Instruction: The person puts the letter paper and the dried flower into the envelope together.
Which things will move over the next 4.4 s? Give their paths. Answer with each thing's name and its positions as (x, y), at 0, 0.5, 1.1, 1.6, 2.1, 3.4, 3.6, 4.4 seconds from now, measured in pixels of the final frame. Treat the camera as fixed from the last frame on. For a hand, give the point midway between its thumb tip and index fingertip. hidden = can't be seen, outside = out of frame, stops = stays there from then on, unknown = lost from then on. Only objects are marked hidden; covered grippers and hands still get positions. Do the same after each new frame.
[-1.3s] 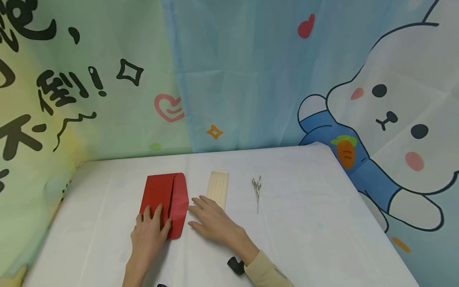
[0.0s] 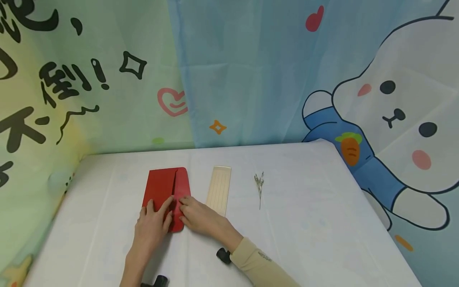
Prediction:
left hand: (182, 204) (187, 212) (185, 215) stops
right hand: (192, 210) (192, 210) (191, 210) (191, 210) (191, 209) (227, 191) (231, 191) (225, 193)

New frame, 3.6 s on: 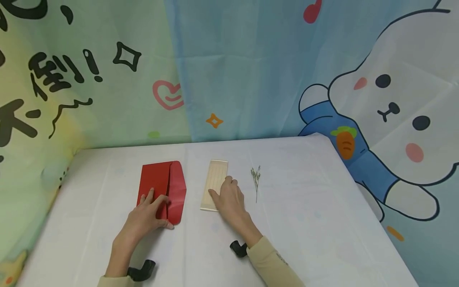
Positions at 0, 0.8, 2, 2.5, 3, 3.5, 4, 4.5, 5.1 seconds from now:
cream folded letter paper: (214, 185) (213, 184) (215, 186) (214, 187) (211, 188) (209, 188) (206, 188) (202, 187) (197, 189)
right hand: (227, 185) (222, 188) (232, 182) (231, 183) (228, 184) (227, 184) (224, 184) (220, 184) (216, 185)

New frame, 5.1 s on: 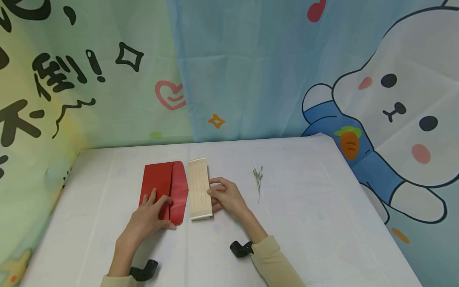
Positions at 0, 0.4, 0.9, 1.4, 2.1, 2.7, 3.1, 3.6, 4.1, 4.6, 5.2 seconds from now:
cream folded letter paper: (199, 189) (194, 189) (190, 190) (187, 190) (182, 192) (180, 192) (179, 191) (179, 191) (179, 190) (180, 190) (176, 190)
right hand: (218, 185) (213, 185) (209, 186) (205, 186) (201, 187) (199, 187) (199, 187) (199, 186) (198, 185) (198, 185) (194, 188)

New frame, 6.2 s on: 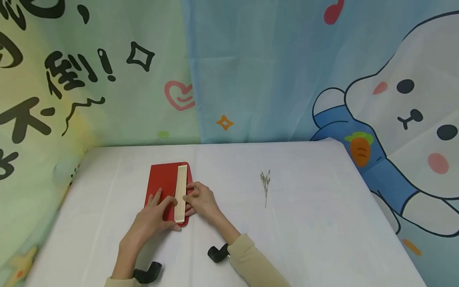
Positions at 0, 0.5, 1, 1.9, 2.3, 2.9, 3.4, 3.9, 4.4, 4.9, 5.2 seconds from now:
right hand: (195, 190) (193, 192) (191, 193) (188, 193) (186, 195) (186, 197) (190, 197) (197, 196) (207, 194) (219, 196) (229, 195)

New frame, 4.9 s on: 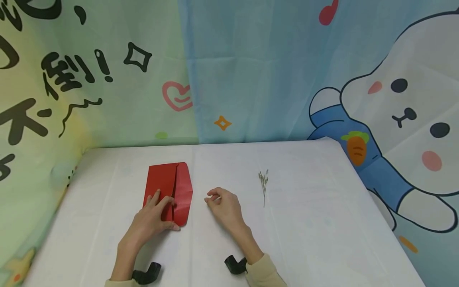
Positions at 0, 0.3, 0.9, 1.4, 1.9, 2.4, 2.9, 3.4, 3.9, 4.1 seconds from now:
dried flower sprig: (264, 184) (264, 184) (264, 184) (264, 184) (264, 184) (265, 183) (264, 182) (262, 182) (254, 181) (250, 181)
right hand: (217, 195) (227, 195) (246, 193) (261, 191) (272, 187) (272, 188) (272, 189) (272, 188) (264, 189) (260, 188)

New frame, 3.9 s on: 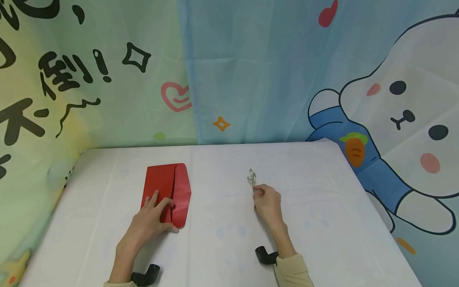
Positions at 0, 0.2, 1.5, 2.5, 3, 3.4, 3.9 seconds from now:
dried flower sprig: (252, 183) (249, 183) (230, 185) (213, 188) (202, 189) (196, 189) (192, 188)
right hand: (263, 190) (259, 189) (240, 192) (225, 194) (214, 195) (209, 196) (204, 195)

